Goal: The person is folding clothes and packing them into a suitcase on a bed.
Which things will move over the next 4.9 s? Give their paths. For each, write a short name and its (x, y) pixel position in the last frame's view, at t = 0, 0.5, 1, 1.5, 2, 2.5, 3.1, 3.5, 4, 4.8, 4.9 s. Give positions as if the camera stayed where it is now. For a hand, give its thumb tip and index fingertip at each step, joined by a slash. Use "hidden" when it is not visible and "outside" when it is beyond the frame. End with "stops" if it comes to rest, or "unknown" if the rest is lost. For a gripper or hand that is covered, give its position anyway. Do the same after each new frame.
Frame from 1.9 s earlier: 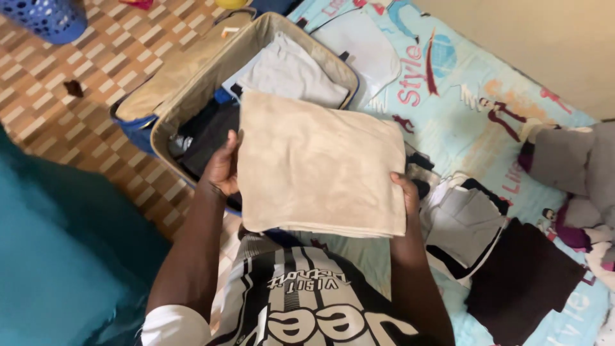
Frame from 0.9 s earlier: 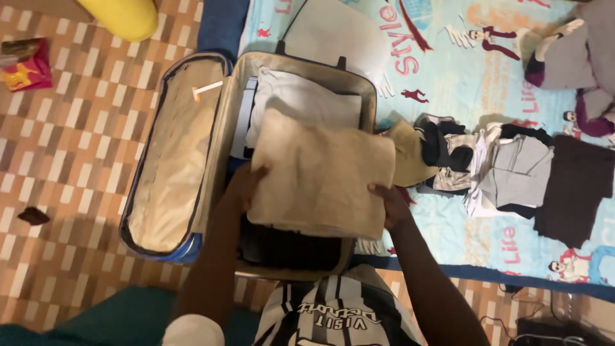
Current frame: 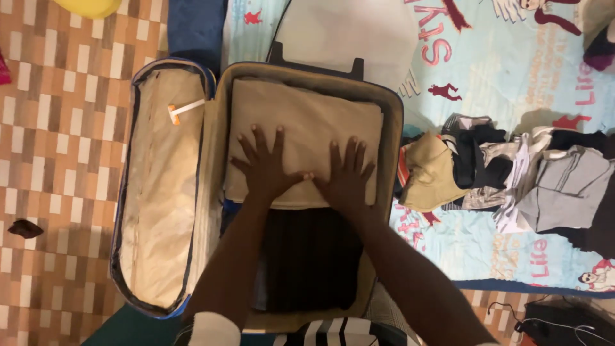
dark brown knit garment: (598, 207) (598, 207) (598, 207) (598, 207) (598, 207) (598, 207) (598, 207) (598, 207) outside outside outside
left hand: (312, 177)/(280, 127) (301, 165)/(283, 129) (290, 189)/(253, 170) (457, 257)/(436, 226) outside outside outside outside outside outside outside
right hand: (308, 179)/(333, 142) (311, 172)/(335, 141) (349, 196)/(378, 168) (513, 302)/(511, 278) outside outside outside outside outside outside outside

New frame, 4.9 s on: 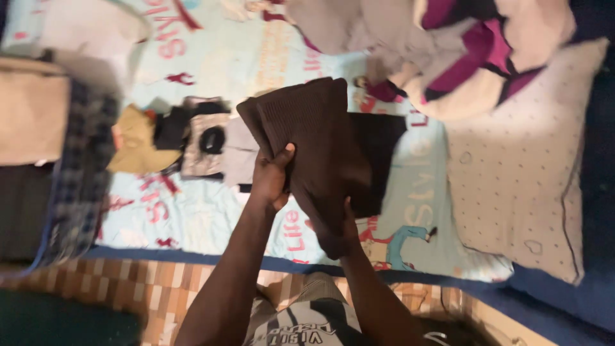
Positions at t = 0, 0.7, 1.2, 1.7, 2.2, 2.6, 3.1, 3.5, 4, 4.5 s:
dark brown knit garment: (309, 159) (125, 268) (63, 279) (10, 241) (25, 206) (38, 209) (12, 215) (9, 204) stops
left hand: (291, 146)/(290, 135) outside outside outside outside outside outside outside outside outside
right hand: (350, 198)/(318, 197) (140, 272)/(142, 262) (43, 264)/(51, 270) outside outside/(17, 194) (2, 211)/(26, 198) (7, 211)/(18, 182) outside outside outside

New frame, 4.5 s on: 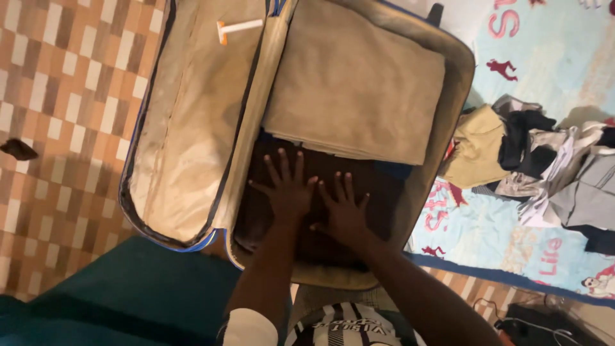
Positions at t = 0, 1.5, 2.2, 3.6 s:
folded black garment: (598, 235) (598, 235) (598, 235) outside
left hand: (317, 177)/(298, 152) outside outside outside
right hand: (311, 230)/(321, 182) outside outside outside

